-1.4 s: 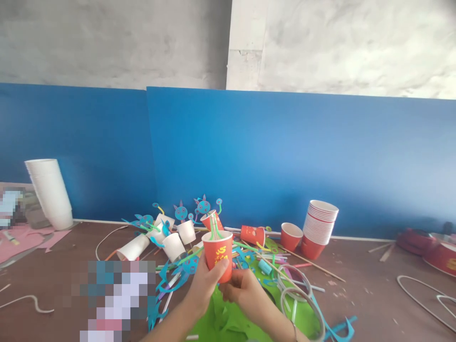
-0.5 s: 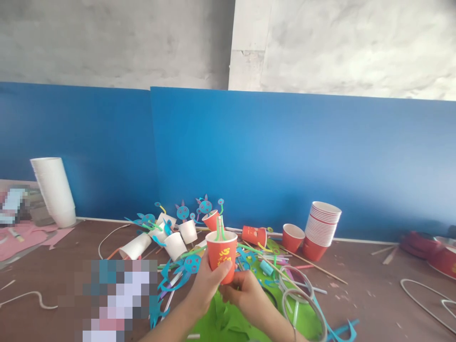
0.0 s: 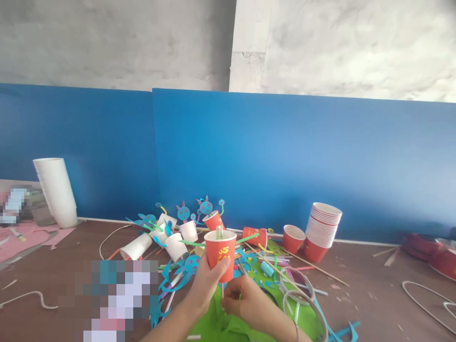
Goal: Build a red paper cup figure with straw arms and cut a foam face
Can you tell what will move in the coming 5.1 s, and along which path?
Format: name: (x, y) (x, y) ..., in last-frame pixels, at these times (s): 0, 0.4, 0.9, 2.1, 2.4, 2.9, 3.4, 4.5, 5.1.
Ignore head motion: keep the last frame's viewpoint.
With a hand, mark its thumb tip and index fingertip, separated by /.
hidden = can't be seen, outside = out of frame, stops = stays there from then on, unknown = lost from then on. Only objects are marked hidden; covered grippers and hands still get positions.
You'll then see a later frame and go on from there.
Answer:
red paper cup with green straw arms: (221, 256) (221, 257) (231, 263) (226, 270) (223, 269) (225, 302) (225, 275) (226, 277) (230, 293)
left hand: (230, 257)/(225, 244) (232, 260)/(226, 250) (227, 253)/(232, 250) (218, 240)/(221, 236) (214, 235)/(217, 243) (233, 251)/(233, 264) (219, 241)/(223, 250) (236, 280)/(231, 251) (240, 301)/(232, 237)
right hand: (228, 308)/(229, 310) (221, 289)/(224, 299) (235, 260)/(226, 248) (226, 282)/(222, 269) (240, 257)/(229, 248) (237, 263)/(237, 281) (240, 259)/(236, 258) (240, 259)/(245, 267) (239, 261)/(238, 267)

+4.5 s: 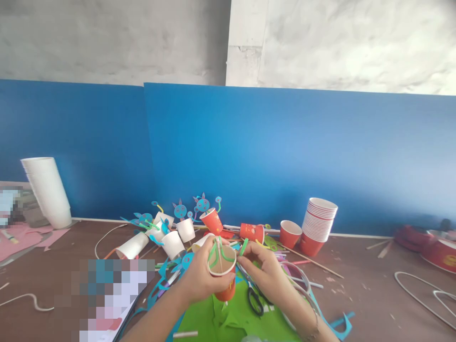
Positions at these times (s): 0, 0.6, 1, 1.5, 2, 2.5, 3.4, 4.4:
red paper cup with green straw arms: (223, 274) (227, 290) (231, 297) (233, 287) (232, 273) (217, 249) (217, 249) (223, 258)
left hand: (233, 276)/(228, 248) (237, 298)/(228, 234) (244, 308)/(227, 230) (226, 245)/(239, 249) (232, 268)/(234, 238) (216, 240)/(218, 228) (225, 252)/(224, 242) (228, 254)/(225, 247)
right hand: (237, 256)/(242, 264) (236, 258)/(235, 263) (230, 257)/(228, 267) (238, 249)/(234, 255) (241, 245)/(234, 246) (233, 261)/(228, 256) (211, 288)/(212, 308) (207, 293)/(214, 317)

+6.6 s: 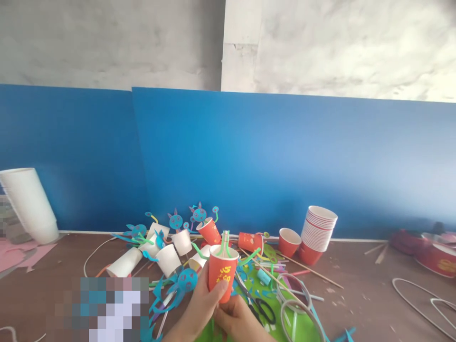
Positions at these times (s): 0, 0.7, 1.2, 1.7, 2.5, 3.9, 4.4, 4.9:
red paper cup with green straw arms: (222, 273) (227, 279) (226, 287) (233, 315) (230, 320) (191, 295) stops
left hand: (228, 278)/(223, 258) (207, 259)/(214, 250) (210, 255)/(216, 261) (218, 276)/(213, 287) (228, 272)/(218, 286) outside/(225, 331) outside (221, 340)/(222, 303)
right hand: (205, 315)/(205, 334) (251, 255)/(241, 256) (244, 262)/(237, 260) (239, 271)/(236, 286) (232, 268)/(226, 263) outside (236, 323)/(225, 305) outside

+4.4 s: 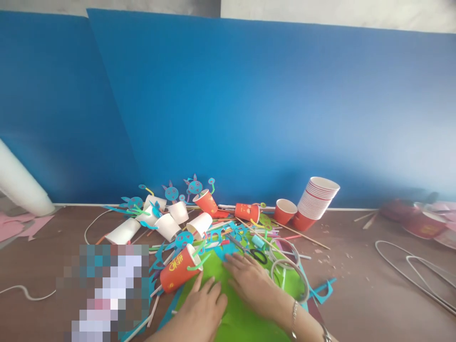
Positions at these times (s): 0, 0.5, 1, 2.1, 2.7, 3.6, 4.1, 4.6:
glue tube with turquoise label: (282, 326) (282, 326) (282, 326) (282, 326) (282, 326) (299, 319) (274, 274) (239, 229)
left hand: (220, 317)/(224, 300) (217, 290)/(218, 262) (223, 298)/(238, 277) (220, 302)/(231, 266) (220, 300)/(228, 263) (225, 303)/(235, 274) (225, 304)/(235, 271) (227, 306)/(232, 268)
right hand: (230, 278)/(221, 263) outside/(248, 331) outside (258, 241)/(248, 240) (268, 239)/(259, 239) (283, 299)/(278, 294) (280, 270)/(279, 275) (245, 230)/(241, 226)

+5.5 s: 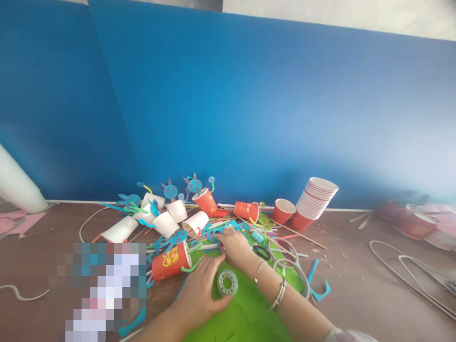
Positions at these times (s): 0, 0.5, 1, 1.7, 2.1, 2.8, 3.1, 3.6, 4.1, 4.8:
white marker with red end: (212, 246) (231, 232) (237, 228) (232, 232) (240, 231) (240, 231) (240, 231) (238, 231) (224, 251) (209, 267)
left hand: (225, 295)/(227, 259) (223, 301)/(228, 265) (224, 302)/(229, 266) (224, 303)/(231, 268) (224, 304)/(231, 267) (225, 307)/(230, 266) (224, 302)/(230, 265) (233, 329)/(239, 288) (238, 323)/(239, 288) (244, 327)/(239, 294)
right hand: (224, 248)/(217, 243) (239, 245)/(233, 241) (234, 232)/(231, 239) (231, 235)/(225, 235) (236, 232)/(231, 232) (236, 234)/(231, 234) (236, 234)/(231, 234) (234, 236)/(231, 238) (218, 252)/(226, 265) (204, 271)/(214, 281)

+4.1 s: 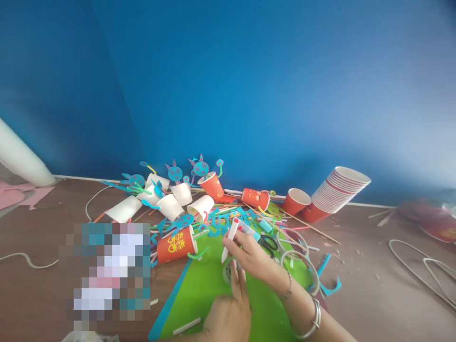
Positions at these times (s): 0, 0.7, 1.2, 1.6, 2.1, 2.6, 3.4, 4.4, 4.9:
white marker with red end: (230, 239) (214, 254) (228, 236) (234, 234) (221, 248) (217, 251) (214, 248) (231, 236) (246, 242)
left hand: (240, 306)/(242, 274) (245, 309)/(242, 278) (235, 302)/(247, 273) (233, 301)/(243, 271) (233, 307)/(246, 275) (235, 306)/(246, 276) (233, 307)/(246, 276) (231, 301)/(243, 270) (230, 299)/(242, 269)
right hand: (223, 239)/(232, 252) (208, 257)/(218, 267) (223, 235)/(233, 248) (229, 230)/(235, 243) (216, 251)/(228, 261) (211, 254)/(222, 265) (209, 252)/(218, 260) (226, 237)/(235, 247) (240, 239)/(242, 253)

